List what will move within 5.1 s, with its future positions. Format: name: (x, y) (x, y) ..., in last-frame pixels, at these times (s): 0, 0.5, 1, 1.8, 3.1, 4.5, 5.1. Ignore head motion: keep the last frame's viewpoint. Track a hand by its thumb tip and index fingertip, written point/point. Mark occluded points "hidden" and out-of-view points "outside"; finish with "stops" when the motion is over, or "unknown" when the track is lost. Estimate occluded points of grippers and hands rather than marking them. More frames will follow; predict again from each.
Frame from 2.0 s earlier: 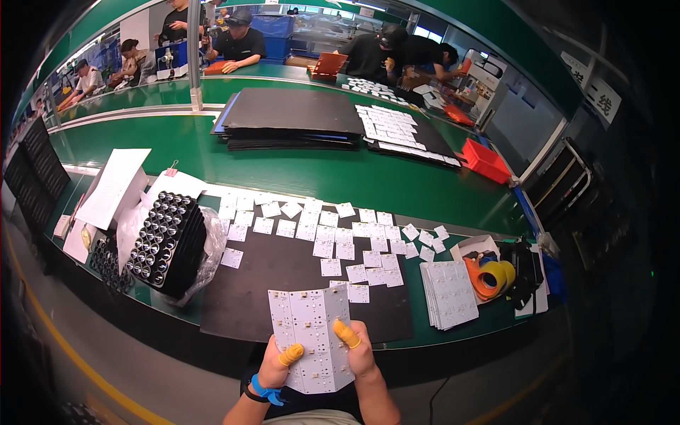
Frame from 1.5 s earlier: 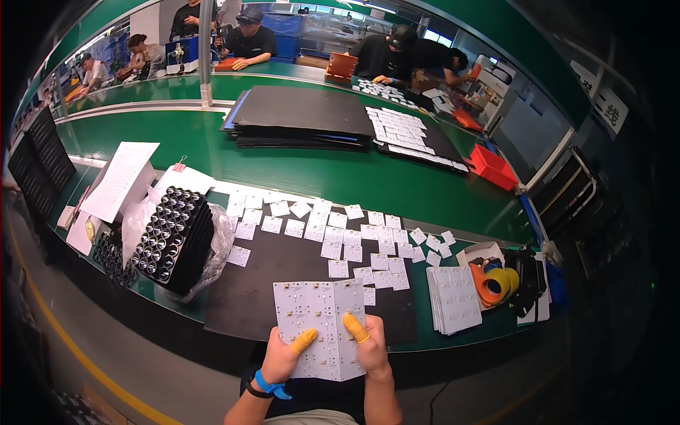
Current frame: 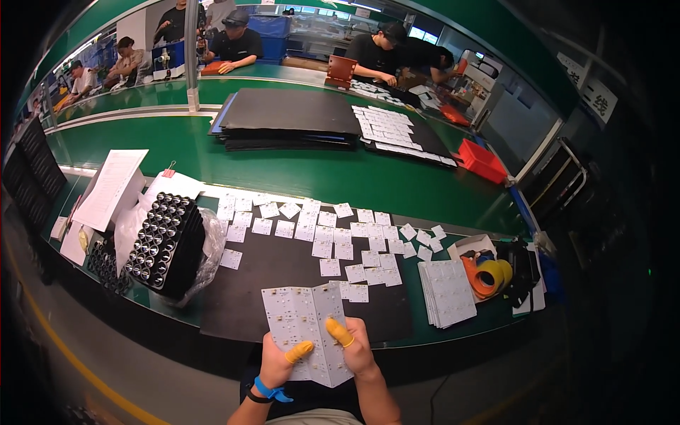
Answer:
white circuit board panel: (308, 333) (289, 329) (244, 323) (271, 325) (337, 345) (319, 339) (335, 341)
white circuit board strip: hidden hidden (340, 333) (403, 319) (398, 314) stops
white circuit board strip: hidden hidden hidden hidden hidden (374, 329) (350, 344)
left hand: (309, 344)/(308, 328) (296, 339)/(288, 327) (255, 332)/(247, 324) (271, 329)/(272, 325) (339, 352)/(344, 343) (332, 336)/(330, 330) (338, 333)/(335, 321)
right hand: (330, 326)/(315, 328) (311, 328)/(309, 321) (339, 326)/(338, 328) (406, 310)/(412, 316) (359, 342)/(363, 355) (382, 326)/(381, 339) (353, 342)/(353, 349)

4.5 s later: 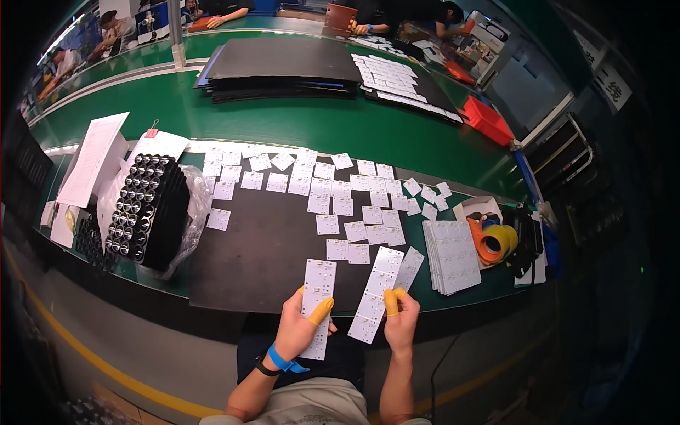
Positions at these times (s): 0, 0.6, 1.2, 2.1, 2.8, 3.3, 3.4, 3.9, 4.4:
white circuit board panel: (317, 306) (334, 309) (334, 311) (329, 313) (333, 315) (331, 315) (333, 316) (329, 316) (319, 317)
white circuit board strip: (376, 294) (350, 312) (349, 314) hidden hidden hidden hidden hidden hidden
left hand: (330, 304)/(329, 295) (337, 300)/(334, 285) (338, 304)/(340, 295) (334, 314)/(332, 300) (338, 323)/(333, 314) (335, 326)/(329, 318) (336, 328)/(329, 318) (333, 325)/(330, 313) (326, 322)/(322, 311)
right hand: (384, 292)/(383, 305) (354, 310)/(353, 317) (354, 313)/(350, 319) (341, 274)/(351, 252) (331, 273)/(347, 288) (331, 276)/(344, 286) (331, 278)/(341, 286) (325, 274)/(337, 283) (315, 278)/(339, 288)

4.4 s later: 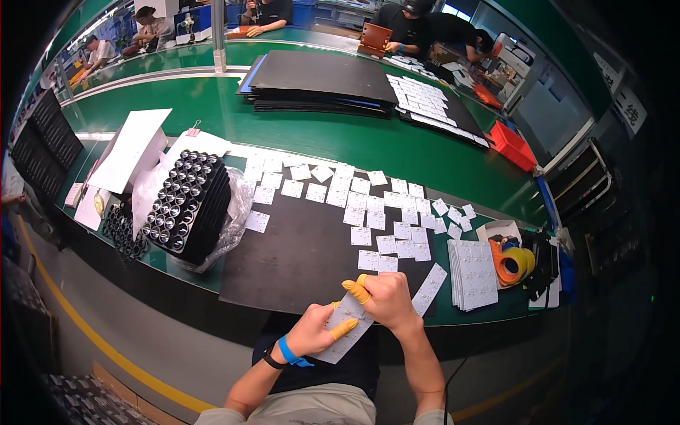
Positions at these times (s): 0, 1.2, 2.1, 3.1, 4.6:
white circuit board panel: (346, 321) (353, 326) (357, 321) (365, 322) (359, 325)
left hand: (352, 326)/(349, 316) (350, 343)/(351, 326) (346, 352)/(346, 344) (357, 361)/(357, 348) (341, 362)/(345, 357)
right hand: (348, 283)/(369, 294) (337, 291)/(353, 307) (351, 269)/(369, 289) (346, 277)/(359, 297) (338, 281)/(344, 294)

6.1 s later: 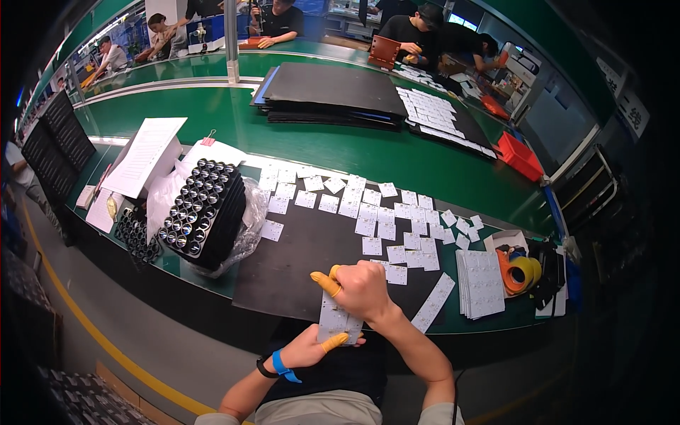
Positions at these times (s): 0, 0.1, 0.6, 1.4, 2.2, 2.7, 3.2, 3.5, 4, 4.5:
white circuit board panel: (340, 316) (340, 317) (337, 313) (328, 310) (327, 325) (321, 329) (322, 329) (312, 334) (304, 329) (331, 340)
left hand: (345, 338)/(358, 328) (345, 333)/(357, 326) (345, 333)/(355, 324) (336, 326)/(346, 320) (324, 322)/(331, 314) (326, 318)/(330, 316) (329, 323)/(335, 320) (319, 320)/(322, 319) (310, 314)/(315, 313) (342, 331)/(345, 330)
right hand: (314, 279)/(338, 284) (311, 282)/(341, 288) (313, 278)/(344, 285) (298, 268)/(328, 276) (285, 286)/(319, 290) (295, 284)/(319, 286) (301, 274)/(317, 286) (283, 284)/(313, 290) (275, 279)/(302, 283) (321, 290)/(346, 302)

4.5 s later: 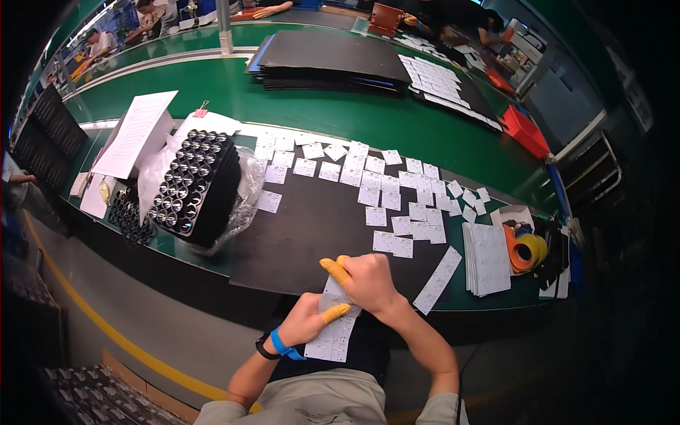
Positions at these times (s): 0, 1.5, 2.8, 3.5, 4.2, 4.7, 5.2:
white circuit board panel: (334, 320) (362, 337) (355, 341) (353, 341) (367, 340) (368, 341) (370, 325)
left hand: (345, 309)/(348, 308) (377, 318)/(381, 320) (370, 323)/(375, 325) (367, 322)/(373, 324) (384, 323)/(384, 321) (387, 327)/(388, 322) (374, 328)/(373, 329)
right hand: (322, 266)/(349, 278) (406, 237)/(427, 241) (423, 277)/(434, 257) (411, 284)/(423, 258) (373, 311)/(386, 307) (374, 313)/(385, 312) (376, 302)/(390, 302)

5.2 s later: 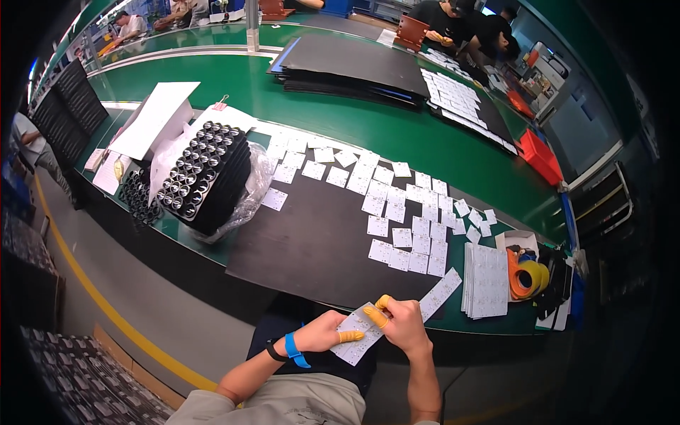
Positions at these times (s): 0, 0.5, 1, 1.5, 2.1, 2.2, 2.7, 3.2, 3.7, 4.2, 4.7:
white circuit board panel: (358, 333) (355, 331) (357, 324) (354, 325) (343, 329) (342, 328) (337, 327) (336, 330) (335, 333) (333, 335) (350, 331)
left hand: (362, 336)/(362, 337) (358, 343)/(360, 336) (359, 333)/(360, 329) (357, 327)/(361, 323) (349, 324)/(353, 320) (348, 324)/(352, 319) (343, 322)/(346, 319) (343, 325)/(346, 322) (341, 328)/(345, 324) (337, 329)/(341, 326) (356, 327)/(358, 321)
right hand: (367, 310)/(381, 312) (359, 301)/(368, 314) (363, 303)/(373, 301) (360, 305)/(371, 300) (376, 281)/(390, 282) (376, 279)/(393, 278) (393, 278)/(410, 270) (373, 311)/(396, 281) (359, 320)/(380, 289) (359, 304)/(370, 278) (353, 313)/(362, 312)

